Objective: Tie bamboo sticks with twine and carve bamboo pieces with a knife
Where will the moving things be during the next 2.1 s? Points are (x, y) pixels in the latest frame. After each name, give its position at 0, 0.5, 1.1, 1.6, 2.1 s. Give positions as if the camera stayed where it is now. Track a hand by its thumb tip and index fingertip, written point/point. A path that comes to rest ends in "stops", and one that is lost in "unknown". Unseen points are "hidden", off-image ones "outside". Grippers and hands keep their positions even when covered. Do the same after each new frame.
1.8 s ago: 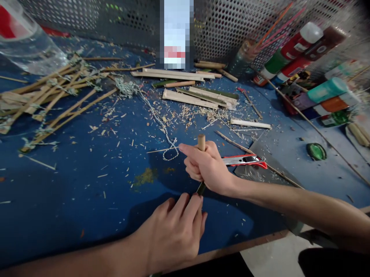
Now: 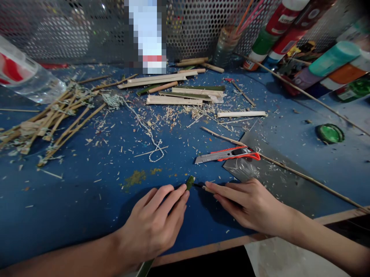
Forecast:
flat green bamboo strip: (168, 223) (169, 223) (162, 227) (164, 227) (166, 224)
left hand: (183, 206)/(190, 194) (182, 206)/(190, 194) (176, 208)/(188, 193) (182, 196)/(191, 178) (185, 192)/(188, 192)

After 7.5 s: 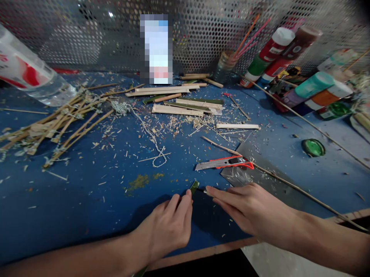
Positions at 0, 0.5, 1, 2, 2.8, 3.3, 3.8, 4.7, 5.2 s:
wooden-handled carving knife: (217, 197) (217, 197) (218, 197) hidden (218, 178) (216, 180) (218, 185) (222, 185) (224, 185)
left hand: (183, 208)/(191, 198) (184, 206)/(191, 198) (185, 205)/(192, 194) (186, 208)/(191, 197) (182, 210)/(197, 187) (196, 209)/(197, 191) (191, 208)/(194, 194) (190, 204)/(195, 192) (185, 213)/(187, 212)

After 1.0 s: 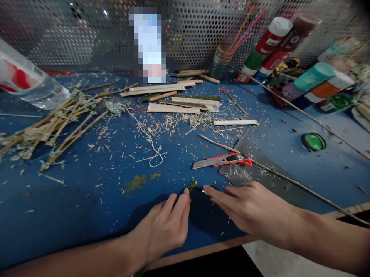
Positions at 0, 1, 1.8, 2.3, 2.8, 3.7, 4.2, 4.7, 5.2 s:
wooden-handled carving knife: (216, 195) hidden (215, 176) (213, 178) (216, 183) (219, 183) (221, 183) stops
flat green bamboo strip: (169, 226) (165, 229) (164, 232) (164, 231) (165, 230) (168, 230) (163, 234) (168, 253) (149, 236)
left hand: (182, 204)/(189, 193) (183, 207)/(188, 196) (180, 209)/(194, 186) (193, 208)/(194, 190) (188, 207)/(191, 194) (187, 204)/(192, 192) (182, 213)/(183, 212) (205, 239)/(204, 229) (194, 217)/(185, 229)

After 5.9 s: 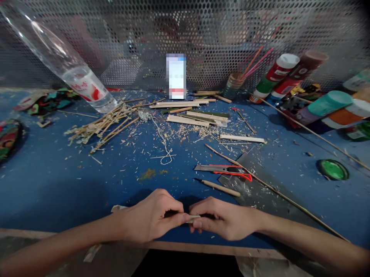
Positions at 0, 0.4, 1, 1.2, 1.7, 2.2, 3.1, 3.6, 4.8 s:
wooden-handled carving knife: (218, 187) (218, 187) (218, 187) (217, 185) (208, 182) (205, 184) (202, 185) (202, 189) (200, 185)
flat green bamboo strip: (157, 214) (149, 198) (157, 196) (155, 197) (160, 200) stops
left hand: (188, 215)/(178, 232) (180, 194)/(177, 198) (181, 194)/(188, 191) (182, 193)/(185, 185) (179, 182)/(186, 177) (180, 179)/(185, 176) (179, 180)/(184, 177) (179, 179)/(185, 177) (179, 180)/(186, 181)
right hand: (192, 227)/(196, 239) (184, 253)/(186, 265) outside (213, 190)/(210, 186) (208, 187)/(196, 178) (206, 188)/(193, 178) (204, 190)/(191, 179) (206, 196)/(193, 182) (209, 193)/(193, 184)

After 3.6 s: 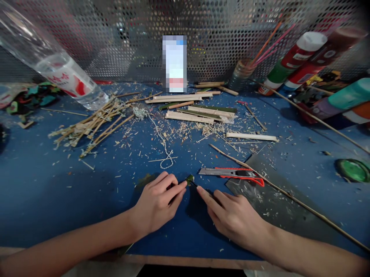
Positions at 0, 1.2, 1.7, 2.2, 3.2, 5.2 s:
wooden-handled carving knife: (208, 197) (207, 193) (204, 190) (206, 190) (210, 190) hidden
left hand: (182, 187)/(188, 184) (182, 188)/(190, 189) (181, 188)/(184, 194) (182, 188)/(189, 188) (183, 188)/(188, 189) (178, 192)/(185, 190)
right hand: (212, 205)/(197, 189) (217, 202)/(197, 191) (207, 189)/(202, 196) unknown

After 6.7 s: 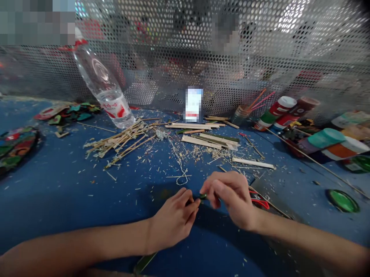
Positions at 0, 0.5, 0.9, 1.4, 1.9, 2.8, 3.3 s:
wooden-handled carving knife: (223, 191) (221, 190) (223, 191) (224, 192) (226, 191) (226, 192) (198, 183)
left hand: (196, 207)/(200, 210) (196, 207)/(199, 207) (197, 207)/(199, 207) (196, 207)/(200, 203) (196, 206)/(202, 202) (196, 207)/(202, 203) (197, 206)/(200, 210)
right hand: (207, 183)/(202, 201) (209, 175)/(223, 198) (211, 177)/(223, 202) (213, 176)/(225, 199) (217, 175)/(227, 200) (214, 175)/(225, 201) (186, 173)/(204, 192)

